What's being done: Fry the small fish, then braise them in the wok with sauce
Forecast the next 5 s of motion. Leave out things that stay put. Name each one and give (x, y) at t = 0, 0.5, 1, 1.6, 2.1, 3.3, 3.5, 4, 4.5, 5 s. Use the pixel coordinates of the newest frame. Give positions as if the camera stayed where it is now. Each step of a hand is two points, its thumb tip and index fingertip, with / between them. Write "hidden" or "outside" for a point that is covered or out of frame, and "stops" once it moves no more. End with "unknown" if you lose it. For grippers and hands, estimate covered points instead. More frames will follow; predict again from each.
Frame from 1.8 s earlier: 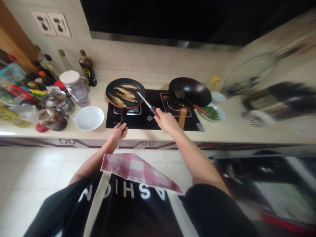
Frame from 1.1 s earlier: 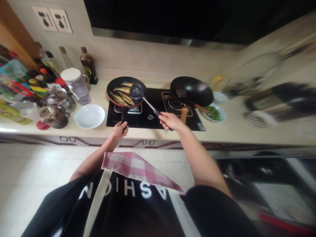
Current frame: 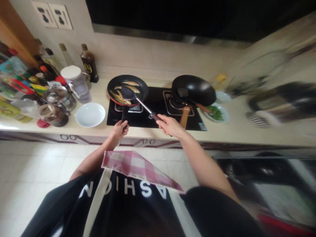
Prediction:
red frying pan with small fish: (128, 91) (128, 91) (128, 91) (128, 91) (128, 91) (128, 88) (129, 87) (130, 87) (128, 79) (123, 73)
black spatula with steel shaft: (144, 105) (144, 105) (141, 105) (136, 106) (139, 99) (135, 93) (148, 91) stops
black wok with wooden handle: (194, 91) (194, 91) (194, 91) (194, 91) (194, 91) (194, 91) (194, 91) (195, 91) (196, 91) (159, 82)
left hand: (129, 120)/(127, 123) (129, 120)/(127, 123) (129, 120)/(127, 123) (130, 120)/(127, 122) (129, 120)/(127, 123) (126, 113)/(127, 117) (128, 111)/(127, 115) (131, 116)/(125, 116) (121, 115)/(114, 115) (108, 118)/(104, 116)
right hand: (157, 121)/(154, 116) (157, 119)/(154, 117) (154, 116)/(152, 116) (149, 120)/(146, 118) (151, 117)/(149, 113) (135, 108)/(136, 102) (147, 107)/(150, 101) unknown

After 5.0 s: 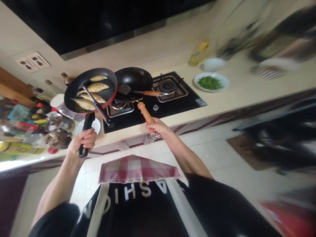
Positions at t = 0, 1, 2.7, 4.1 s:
red frying pan with small fish: (91, 91) (96, 90) (167, 78) (169, 83)
black wok with wooden handle: (132, 82) (124, 88) (117, 89) (116, 95)
left hand: (93, 131)/(89, 130) (92, 129)/(85, 130) (178, 101)/(171, 101) (115, 143)/(122, 144)
right hand: (145, 127)/(147, 122) (117, 126)/(120, 128) unknown

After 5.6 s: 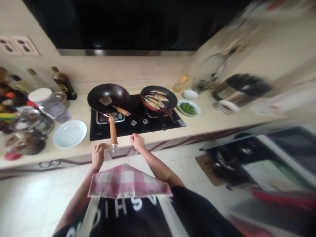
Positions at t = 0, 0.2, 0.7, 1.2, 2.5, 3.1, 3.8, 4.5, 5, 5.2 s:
metal spatula with wooden handle: (114, 107) (114, 107) (114, 108) (124, 104) (115, 110) stops
silver stove knob: (134, 122) (134, 122) (134, 122) (134, 122) (139, 128) (141, 128) (137, 127) (133, 123) stops
left hand: (102, 150)/(106, 146) (103, 150)/(106, 147) (115, 132)/(115, 134) (116, 131)/(117, 133) (112, 151)/(114, 150) (111, 153)/(114, 152) (116, 155)/(116, 151) (106, 151)/(107, 147) stops
right hand: (132, 137)/(131, 138) (133, 130)/(133, 132) (123, 115)/(120, 109) (126, 85)/(127, 88) (138, 128)/(140, 127) (140, 127)/(141, 125) (137, 128)/(138, 125) (138, 138)/(138, 137) stops

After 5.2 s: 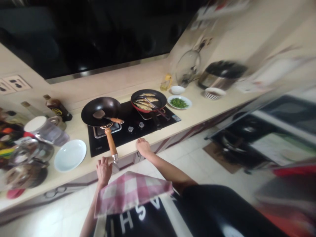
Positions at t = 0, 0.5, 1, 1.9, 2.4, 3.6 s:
left hand: (110, 164)/(109, 160) (109, 164)/(109, 160) (114, 166)/(112, 163) (114, 166)/(113, 164) (113, 167)/(112, 164) (110, 156)/(111, 157)
right hand: (140, 144)/(139, 142) (140, 144)/(139, 142) (143, 147)/(143, 148) (142, 147)/(144, 148) (142, 147)/(142, 149) (137, 123)/(135, 121)

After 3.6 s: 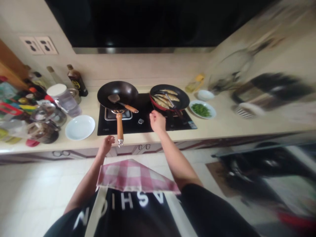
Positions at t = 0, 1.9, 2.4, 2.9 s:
left hand: (115, 137)/(115, 139) (127, 129)/(125, 132) stops

